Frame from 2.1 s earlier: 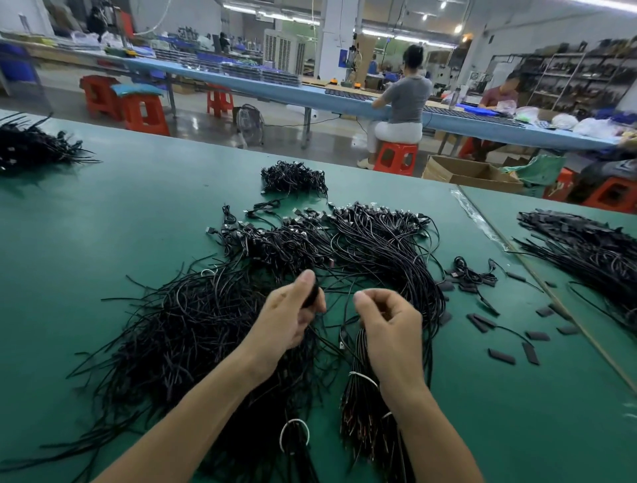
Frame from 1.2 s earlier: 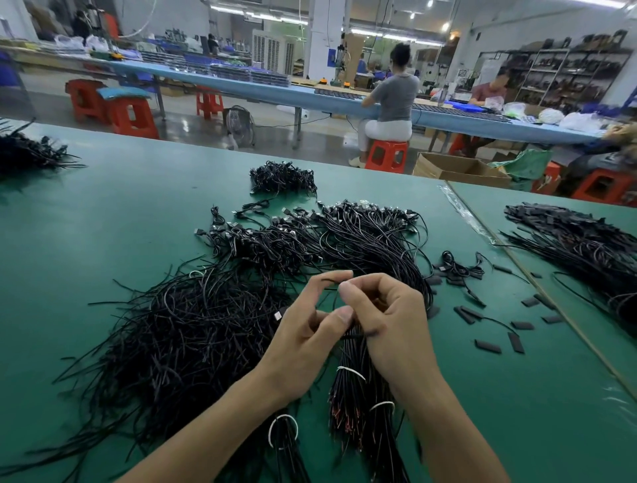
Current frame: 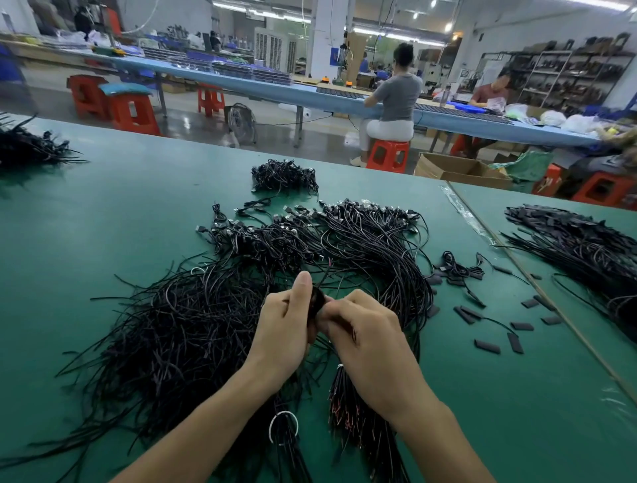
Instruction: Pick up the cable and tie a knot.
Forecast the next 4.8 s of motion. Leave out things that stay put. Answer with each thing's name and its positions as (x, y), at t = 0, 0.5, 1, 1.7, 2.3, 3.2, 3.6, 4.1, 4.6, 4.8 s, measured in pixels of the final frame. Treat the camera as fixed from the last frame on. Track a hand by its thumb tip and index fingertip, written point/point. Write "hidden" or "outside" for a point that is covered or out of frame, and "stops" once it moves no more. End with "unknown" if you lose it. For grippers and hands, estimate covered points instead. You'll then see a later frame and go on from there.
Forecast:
black USB cable: (317, 303) (308, 343) (302, 353) (303, 358) (319, 358) (347, 311) (341, 300) (354, 306) (341, 307) (343, 311)
left hand: (306, 270)/(326, 322) (331, 309)/(302, 339) (326, 387)/(325, 382) (331, 387)/(334, 376) (336, 395)/(322, 370) (352, 314)/(356, 323) (346, 301)/(354, 300) (339, 305)/(353, 283) (351, 319)/(333, 281) (347, 325)/(352, 290)
right hand: (322, 320)/(311, 323) (312, 326)/(313, 334) (313, 333)/(318, 344) (320, 339)/(312, 340) (320, 342)/(317, 345) (351, 300)/(350, 305) (350, 294)/(359, 302) (342, 319)/(351, 307) (342, 319)/(360, 318) (345, 319)/(366, 321)

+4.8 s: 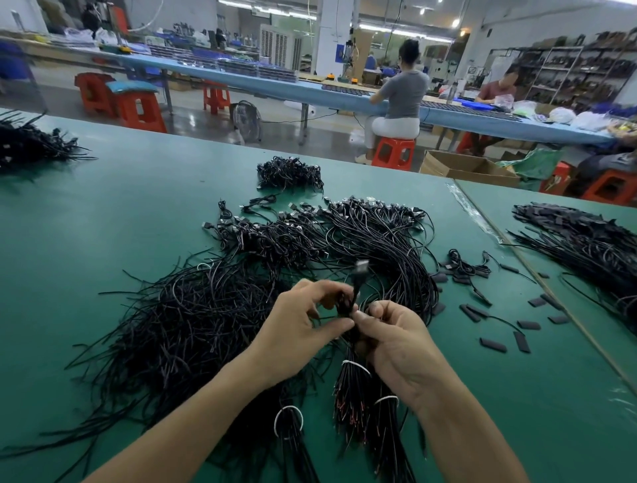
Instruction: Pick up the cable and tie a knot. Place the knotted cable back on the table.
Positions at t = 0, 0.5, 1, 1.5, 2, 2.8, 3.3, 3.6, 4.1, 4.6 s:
black USB cable: (348, 307) (357, 308) (329, 302) (342, 336) (347, 307) (323, 293) (291, 247) hidden hidden hidden
black USB cable: hidden hidden hidden hidden hidden hidden (350, 333) (334, 322) (339, 306) (340, 264)
left hand: (353, 322)/(358, 286) (361, 346)/(363, 342) (302, 276)/(345, 290) (353, 325)/(353, 327) (335, 315)/(344, 335) (332, 310)/(331, 302) (293, 251)/(297, 248) (314, 304)/(325, 286) (338, 301)/(318, 308) (307, 248)/(285, 264)
right hand: (351, 316)/(372, 317) (364, 297)/(382, 306) (335, 306)/(352, 312) (349, 311)/(366, 317) (349, 312)/(364, 319) (336, 322)/(345, 321) (347, 333)/(347, 320) (330, 324)/(330, 324) (348, 311)/(352, 332) (376, 281)/(371, 306)

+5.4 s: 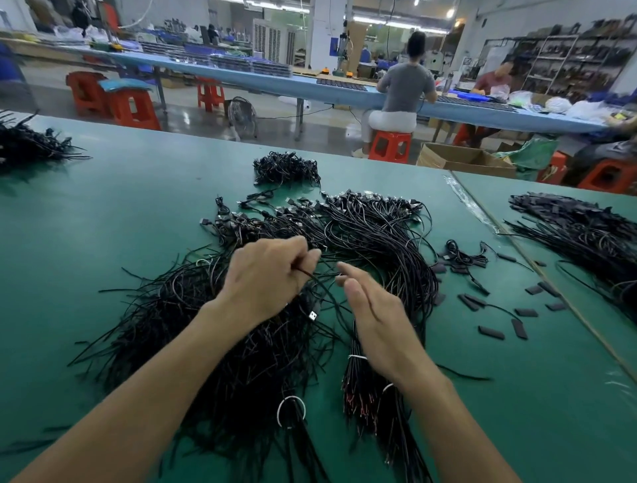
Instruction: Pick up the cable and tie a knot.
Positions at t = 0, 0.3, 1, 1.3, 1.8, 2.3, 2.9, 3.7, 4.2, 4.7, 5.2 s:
black USB cable: (328, 292) (344, 276) (348, 271) (315, 299) (321, 300) (324, 299) (304, 289) (301, 331) (310, 328) (289, 296) (279, 290)
left hand: (317, 248)/(297, 269) (317, 265)/(296, 279) (337, 269)/(299, 304) (323, 237)/(347, 266) (341, 269)/(322, 322) (335, 270)/(345, 285) (311, 237)/(336, 260) (336, 291)/(301, 324) (335, 286)/(359, 310) (292, 264)/(284, 313) (280, 255)/(300, 292)
right hand: (344, 279)/(334, 260) (374, 276)/(362, 292) (375, 267)/(365, 278) (319, 315)/(321, 336) (357, 275)/(360, 283) (328, 304)/(328, 318) (329, 298)/(325, 313) (326, 311)/(333, 312) (319, 303)/(328, 309) (326, 273)/(318, 291) (280, 337)/(279, 334)

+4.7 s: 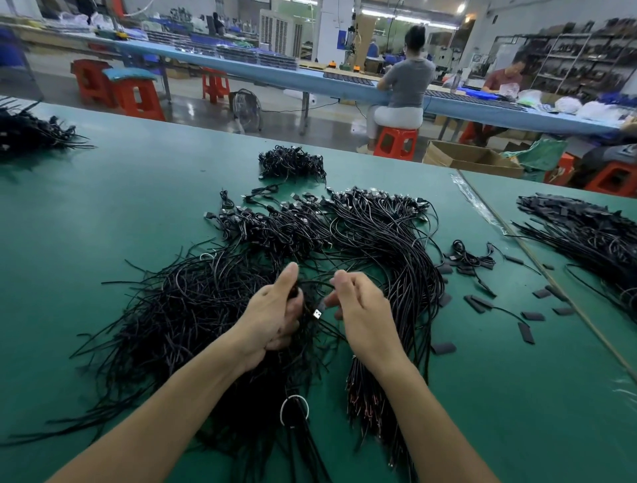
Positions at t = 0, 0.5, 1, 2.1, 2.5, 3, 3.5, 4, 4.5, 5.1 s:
black USB cable: (296, 295) (285, 288) (292, 280) (319, 289) (305, 346) (322, 335) (303, 364) (303, 360) (304, 361) (337, 295)
left hand: (299, 262)/(291, 312) (287, 252)/(306, 290) (290, 258)/(306, 294) (312, 252)/(321, 293) (339, 319)/(317, 325) (373, 342)/(358, 328) (347, 364)/(346, 353) (345, 362)/(348, 348) (350, 361)/(351, 344) (331, 243)/(360, 279)
right hand: (334, 272)/(325, 290) (284, 335)/(284, 332) (346, 286)/(344, 287) (332, 308)/(320, 303) (321, 319)/(315, 322) (336, 302)/(333, 307) (325, 319)/(316, 320) (322, 320)/(319, 315) (326, 318)/(326, 317) (344, 280)/(336, 291)

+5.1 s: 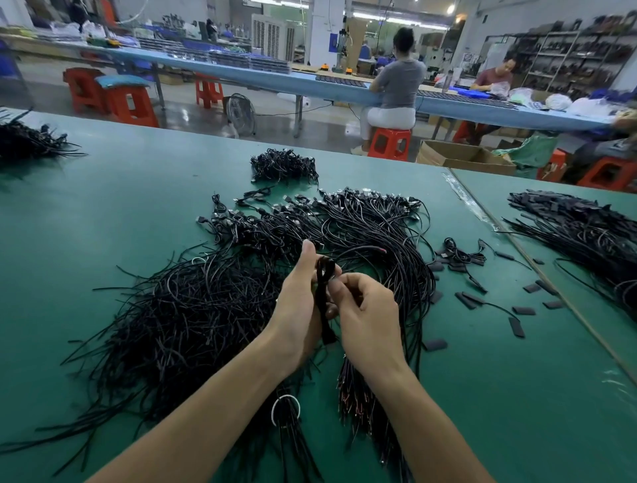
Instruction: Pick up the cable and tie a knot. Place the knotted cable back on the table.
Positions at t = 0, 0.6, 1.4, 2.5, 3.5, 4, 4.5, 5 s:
black USB cable: (323, 294) (328, 284) (341, 296) (349, 283) (324, 297) (329, 297) (285, 229) hidden
left hand: (316, 242)/(346, 278) (342, 293)/(320, 263) (327, 301)/(339, 272) (345, 299)/(326, 274) (320, 271)/(340, 280) (337, 309)/(335, 315) (290, 233)/(293, 243) (300, 265)/(303, 267)
right hand: (330, 279)/(323, 290) (335, 277)/(329, 286) (337, 295)/(328, 304) (354, 278)/(351, 285) (331, 290)/(329, 291) (336, 290)/(332, 295) (342, 317)/(334, 326) (348, 323)/(364, 319)

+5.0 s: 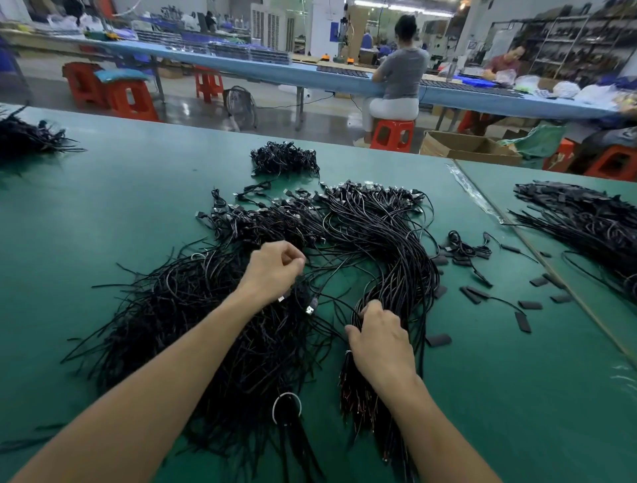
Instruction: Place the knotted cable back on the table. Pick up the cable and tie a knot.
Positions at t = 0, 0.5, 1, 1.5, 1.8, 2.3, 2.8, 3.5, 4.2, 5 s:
black USB cable: (350, 313) (340, 291) (351, 241) (370, 267) (361, 281) (347, 287) (392, 278) (351, 280) (312, 294) (314, 284)
left hand: (300, 260)/(303, 262) (342, 295)/(339, 288) (331, 234)/(314, 257) (312, 276)/(301, 289) (333, 279)/(311, 292) (355, 300)/(324, 300) (372, 286)/(355, 289) (345, 271)/(323, 293) (305, 234)/(333, 250) (311, 230)/(345, 238)
right hand: (349, 319)/(365, 314) (341, 293)/(350, 299) (376, 239)/(378, 252) (448, 250)/(430, 266) (395, 296)/(390, 311) (364, 277)/(369, 300) (431, 263)/(422, 286) (359, 276)/(354, 294) (324, 312)/(318, 332) (319, 307)/(320, 332)

